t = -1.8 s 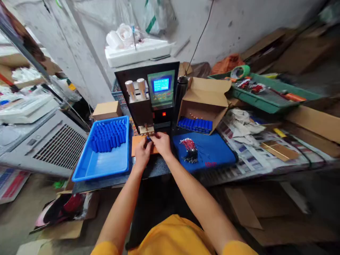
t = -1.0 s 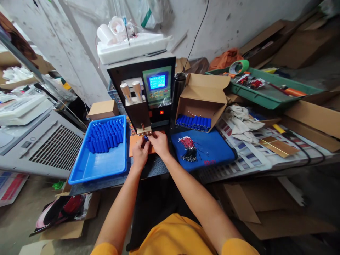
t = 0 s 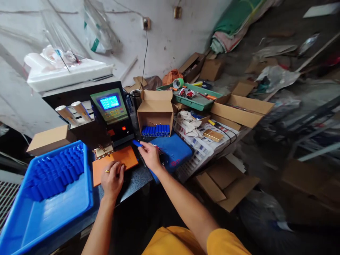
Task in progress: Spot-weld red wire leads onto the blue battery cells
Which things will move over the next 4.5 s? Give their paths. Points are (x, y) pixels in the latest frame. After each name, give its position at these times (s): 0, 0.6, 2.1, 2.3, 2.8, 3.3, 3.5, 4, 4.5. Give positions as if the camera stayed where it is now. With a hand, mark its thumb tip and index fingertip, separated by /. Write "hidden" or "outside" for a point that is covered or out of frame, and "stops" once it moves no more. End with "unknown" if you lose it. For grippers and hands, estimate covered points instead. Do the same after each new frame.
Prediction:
red and black wire lead: hidden hidden hidden hidden hidden hidden (161, 145) (169, 141) (149, 145)
left hand: (123, 167)/(121, 163) (124, 167)/(123, 164) (123, 169)/(124, 166) (123, 168)/(123, 167) (123, 168)/(123, 166) (123, 168)/(124, 166) (123, 168)/(124, 166) (123, 168)/(123, 167) (139, 162)/(137, 158)
right hand: (139, 147)/(138, 142) (156, 131)/(154, 132) (173, 140)/(171, 140) (175, 146)/(173, 148) (161, 147)/(160, 148) (162, 150)/(160, 152) (162, 146)/(161, 149) (169, 137)/(171, 140) (148, 140)/(150, 144)

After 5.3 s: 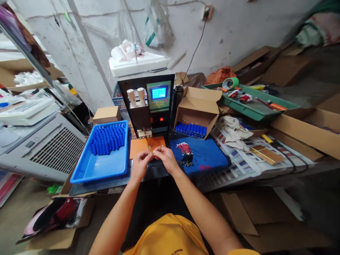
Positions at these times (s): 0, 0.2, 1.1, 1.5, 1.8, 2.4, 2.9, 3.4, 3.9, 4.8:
blue battery cell: hidden hidden hidden (140, 142) (147, 143) stops
red and black wire lead: (156, 149) (153, 153) (154, 144) (158, 143) (158, 142) (151, 139) (150, 139) (151, 139) (151, 144) (155, 146)
left hand: (153, 153)/(152, 156) (152, 155)/(152, 159) (110, 149)/(109, 145) (144, 145)/(140, 140) (152, 145)/(149, 143) (151, 144)/(150, 140) (151, 144)/(150, 139) (151, 144)/(149, 140) (151, 145)/(150, 142) (151, 153)/(152, 155)
right hand: (154, 150)/(154, 153) (151, 153)/(153, 155) (153, 143)/(155, 146) (157, 141)/(158, 144) (158, 140)/(159, 143) (150, 138)/(150, 140) (149, 139)/(149, 141) (149, 139)/(149, 141) (151, 144)/(153, 147) (154, 139)/(156, 145)

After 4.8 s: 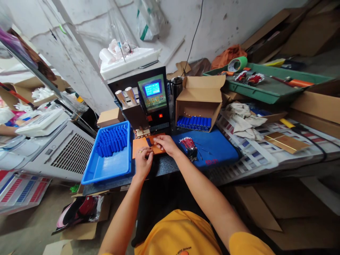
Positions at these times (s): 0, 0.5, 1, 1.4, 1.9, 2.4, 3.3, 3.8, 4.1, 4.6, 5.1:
blue battery cell: (149, 142) (149, 142) (148, 141) (146, 143) (147, 141) (147, 141) (146, 141) (146, 140) (145, 141) (149, 138) (155, 139)
red and black wire lead: (155, 145) (150, 148) (155, 143) (156, 141) (155, 140) (150, 138) (149, 138) (148, 138) (148, 138) hidden hidden
left hand: (152, 151)/(153, 153) (149, 151)/(149, 152) (152, 150)/(154, 142) (150, 145)/(150, 143) (150, 144)/(150, 143) (149, 143)/(150, 141) (149, 143)/(149, 140) (149, 143)/(149, 141) (149, 143)/(149, 140) (151, 140)/(151, 138) (158, 142)/(153, 138)
right hand: (152, 138)/(156, 143) (149, 149)/(151, 151) (154, 141)/(156, 145) (156, 138)/(158, 142) (154, 137)/(158, 142) (150, 137)/(152, 141) (147, 137)/(149, 141) (148, 138)/(149, 141) (148, 138)/(149, 141) (148, 138)/(151, 139) unknown

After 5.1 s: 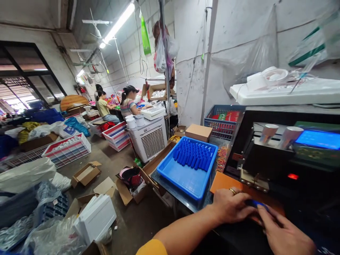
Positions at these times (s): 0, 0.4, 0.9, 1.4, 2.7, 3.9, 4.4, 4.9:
blue battery cell: (258, 204) (303, 222) outside hidden hidden hidden hidden hidden
red and black wire lead: hidden hidden hidden hidden hidden outside outside (301, 239)
left hand: (259, 212)/(250, 197) (247, 213)/(249, 211) (245, 215)/(244, 211) (245, 216)/(246, 213) (244, 216)/(242, 212) (247, 215)/(244, 210) (299, 249)/(294, 239) (282, 236)/(276, 233)

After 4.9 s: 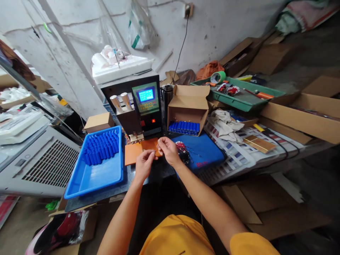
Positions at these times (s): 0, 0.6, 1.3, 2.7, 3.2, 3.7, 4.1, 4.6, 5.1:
red and black wire lead: (158, 147) (145, 151) (152, 145) (145, 142) (143, 142) stops
left hand: (155, 151)/(156, 152) (143, 153)/(145, 153) (101, 157)/(99, 152) (145, 147)/(144, 143) stops
right hand: (158, 140)/(160, 143) (145, 149)/(147, 151) (147, 144)/(150, 146) (145, 141)/(146, 144) (142, 142)/(141, 142) stops

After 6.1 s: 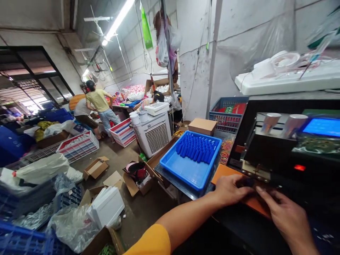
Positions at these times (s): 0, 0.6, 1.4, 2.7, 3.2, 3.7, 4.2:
blue battery cell: (250, 182) (252, 191) (246, 183) (248, 183) (243, 184) (246, 190) (244, 187)
red and black wire lead: hidden (264, 198) (252, 192) (260, 195) (263, 195) (273, 201) (263, 195)
left hand: (254, 188)/(250, 180) (233, 191)/(235, 191) (243, 193)/(241, 192) (250, 192)/(243, 187) (240, 194)/(247, 194) (249, 194)/(248, 191) (246, 192)/(245, 190)

